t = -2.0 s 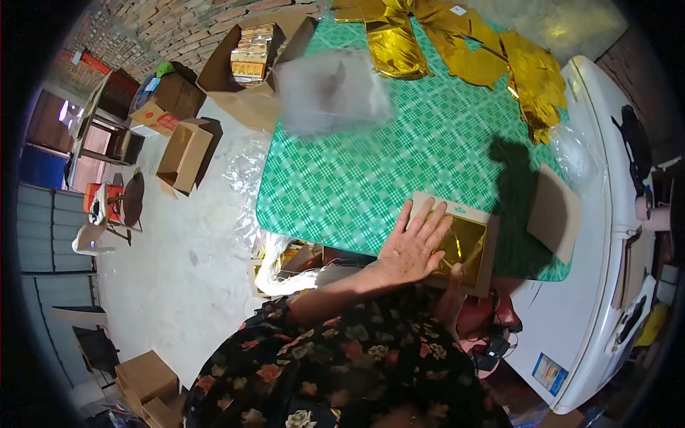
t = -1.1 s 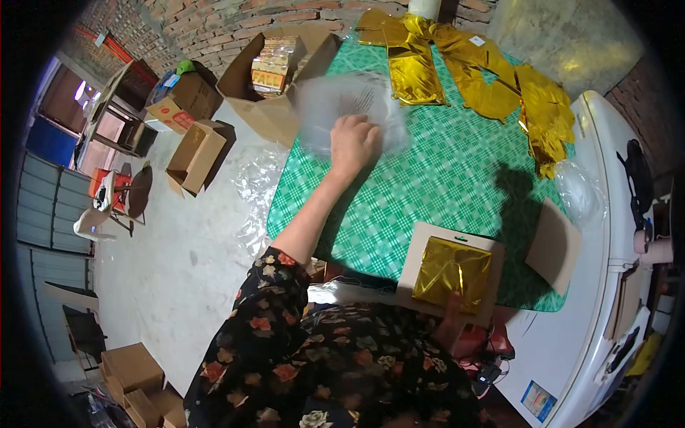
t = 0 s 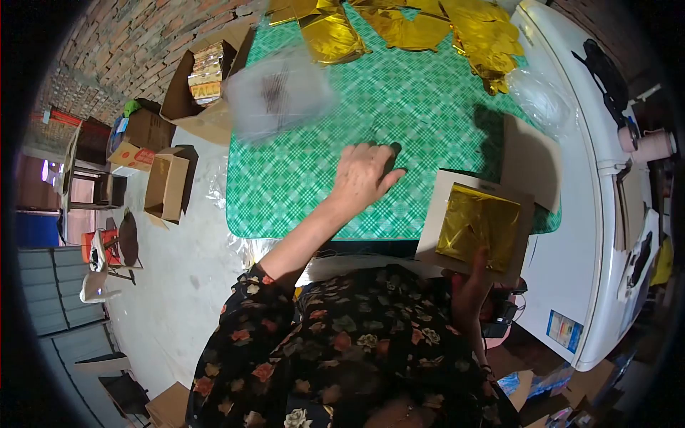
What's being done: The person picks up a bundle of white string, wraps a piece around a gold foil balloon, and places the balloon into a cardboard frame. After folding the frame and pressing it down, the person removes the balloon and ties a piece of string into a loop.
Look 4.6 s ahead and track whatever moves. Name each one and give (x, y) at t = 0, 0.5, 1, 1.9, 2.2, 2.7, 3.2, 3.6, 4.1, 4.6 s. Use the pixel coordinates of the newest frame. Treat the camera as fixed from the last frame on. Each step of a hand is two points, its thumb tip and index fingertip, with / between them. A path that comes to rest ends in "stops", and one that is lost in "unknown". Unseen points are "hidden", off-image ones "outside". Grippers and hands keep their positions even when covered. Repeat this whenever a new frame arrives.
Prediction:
beige cardboard backing card with hang hole: (476, 226) (469, 225) (473, 225) (445, 228) (446, 229) (443, 225) (434, 218) stops
folded gold foil balloon: (478, 227) (472, 225) (476, 226) (445, 232) (447, 231) (446, 227) (436, 221) (431, 221) stops
left hand: (400, 175)/(392, 158) (392, 160)/(388, 154) (386, 158)/(384, 151) (391, 163)/(390, 159) (393, 166)/(390, 163) (393, 168)/(391, 165) (394, 169)/(392, 165) (397, 190)/(399, 170) (398, 195)/(399, 174) (403, 183)/(399, 174)
right hand: (484, 252)/(475, 245) (474, 250)/(479, 241) (475, 255)/(481, 242) (464, 247)/(464, 234) (465, 240)/(460, 233) (465, 237)/(460, 232) (454, 230)/(454, 221) (449, 230)/(444, 223) stops

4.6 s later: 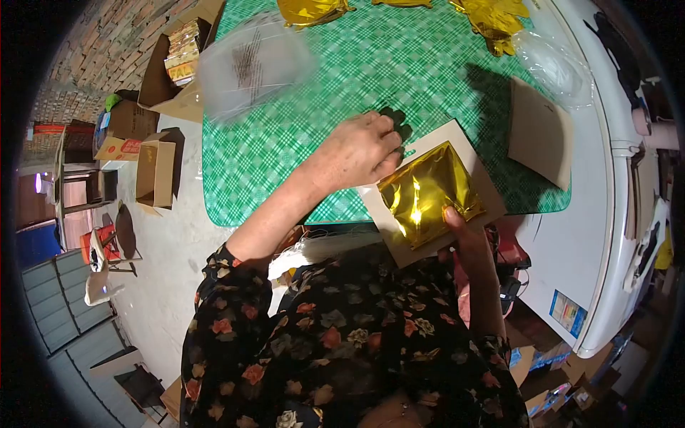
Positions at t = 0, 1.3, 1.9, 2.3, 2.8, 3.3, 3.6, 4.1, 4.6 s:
beige cardboard backing card with hang hole: (430, 193) (430, 193) (419, 187) (413, 186) (415, 173) (412, 164) (399, 176) (388, 223) (387, 245)
folded gold foil balloon: (429, 195) (431, 195) (419, 189) (413, 188) (414, 175) (412, 169) (398, 184) (384, 230) (382, 252)
clear plastic packaging bag: (381, 126) (368, 131) (357, 125) (353, 130) (382, 117) (403, 108) (392, 119) (396, 162) (397, 194)
left hand: (396, 157)/(391, 147) (397, 158)/(394, 151) (396, 160)/(404, 138) (397, 160)/(398, 149) (391, 143)/(399, 126) (358, 157)/(364, 133) (358, 173)/(363, 156) (344, 216)/(350, 196) (343, 251)/(342, 218)
right hand: (450, 208)/(443, 197) (450, 206)/(443, 196) (433, 207)/(430, 188) (425, 204)/(430, 181) (425, 196)/(420, 180) (429, 194)/(408, 191) (418, 213)/(393, 211) (468, 236)/(455, 218) (452, 237)/(439, 243)

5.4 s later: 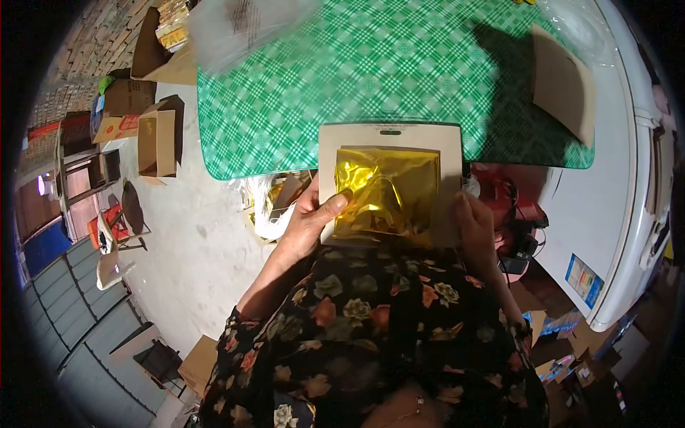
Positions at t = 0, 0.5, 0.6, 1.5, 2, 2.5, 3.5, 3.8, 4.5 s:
beige cardboard backing card with hang hole: (390, 186) (385, 190) (384, 189) (390, 163) (394, 134) (397, 115) (404, 83) (402, 86) (398, 82)
folded gold foil balloon: (385, 195) (378, 192) (378, 191) (387, 161) (394, 139) (397, 123) (403, 90) stops
clear plastic packaging bag: (390, 154) (386, 159) (386, 159) (389, 154) (394, 132) (397, 115) (404, 84) (402, 87) (398, 82)
left hand: (343, 195)/(344, 168) (331, 218)/(331, 174) (331, 221)/(330, 176) (342, 211)/(343, 171) (345, 190)/(351, 165) (345, 167)/(350, 153) (361, 131)/(363, 119) (363, 135)/(363, 127) (364, 61)/(368, 34)
right hand: (455, 196)/(445, 207) (442, 216)/(434, 192) (442, 214)/(434, 192) (448, 196)/(440, 184) (451, 185)/(441, 174) (454, 176)/(443, 170) (460, 139)/(464, 155) (457, 145)/(469, 162) (463, 73)/(447, 41)

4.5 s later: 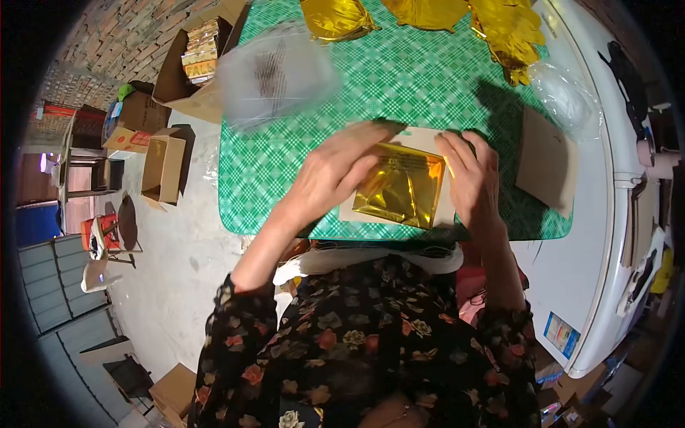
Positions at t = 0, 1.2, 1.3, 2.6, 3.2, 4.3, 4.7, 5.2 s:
beige cardboard backing card with hang hole: (399, 177) (399, 175) (402, 174) (404, 168) (405, 169) (408, 160) stops
folded gold foil balloon: (400, 185) (398, 186) (401, 185) (407, 180) (409, 175) (414, 161) stops
clear plastic packaging bag: (399, 177) (399, 175) (402, 174) (404, 173) (405, 172) (408, 163) stops
left hand: (374, 160)/(381, 134) (397, 147)/(400, 130) (397, 149)/(401, 129) (410, 223)/(427, 193) (415, 222)/(429, 184) (413, 215)/(428, 182) (412, 212)/(422, 181) (422, 205)/(429, 174)
right hand: (455, 167)/(444, 139) (442, 130)/(444, 123) (437, 125)/(441, 117) (425, 251)/(428, 234) (418, 249)/(421, 230) (424, 243)/(422, 230) (415, 244)/(417, 225) (405, 241)/(410, 221)

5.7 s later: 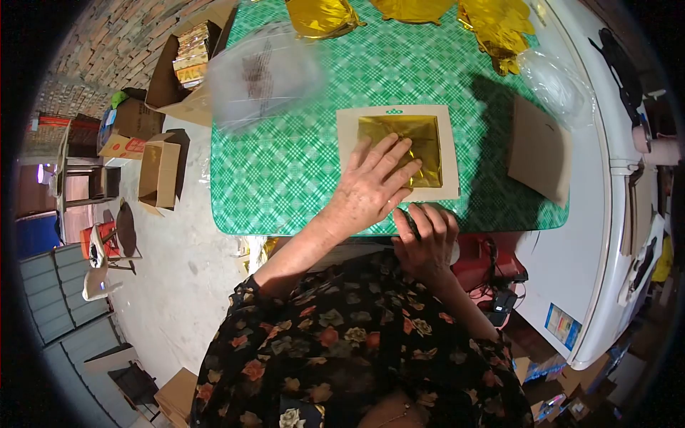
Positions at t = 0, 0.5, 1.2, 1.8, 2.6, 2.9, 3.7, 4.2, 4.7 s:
left hand: (408, 194)/(416, 163) (401, 155)/(405, 116) (401, 161)/(404, 119) (396, 142)/(396, 97) (422, 160)/(419, 120) (420, 162)/(422, 123) (334, 161)/(336, 141) (401, 192)/(407, 164) (416, 190)/(420, 169)
right hand: (397, 235)/(400, 213) (399, 234)/(400, 213) (391, 165)/(412, 117) (401, 159)/(411, 121) (473, 136)/(472, 111) (565, 109)/(562, 99) (560, 78)/(560, 85) (569, 102)/(571, 104) (473, 232)/(480, 240)

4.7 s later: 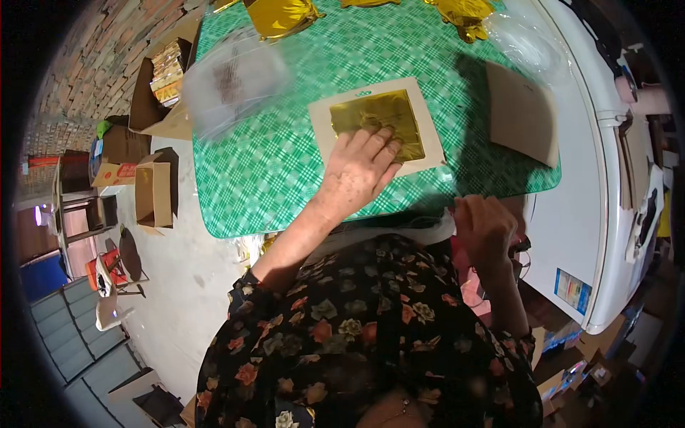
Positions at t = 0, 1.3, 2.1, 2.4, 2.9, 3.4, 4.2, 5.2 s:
thin white plastic straw: (454, 185) (436, 158) (434, 154) (432, 149) (428, 140) (425, 134) (422, 132) (428, 135)
left hand: (394, 168)/(394, 145) (407, 153)/(405, 123) unknown
right hand: (459, 201)/(467, 209) (439, 175)/(448, 178) (439, 180)/(448, 179) (445, 179)/(449, 168) (439, 172)/(440, 156) (433, 166)/(435, 136) (435, 167)/(432, 137) (450, 196)/(446, 177)

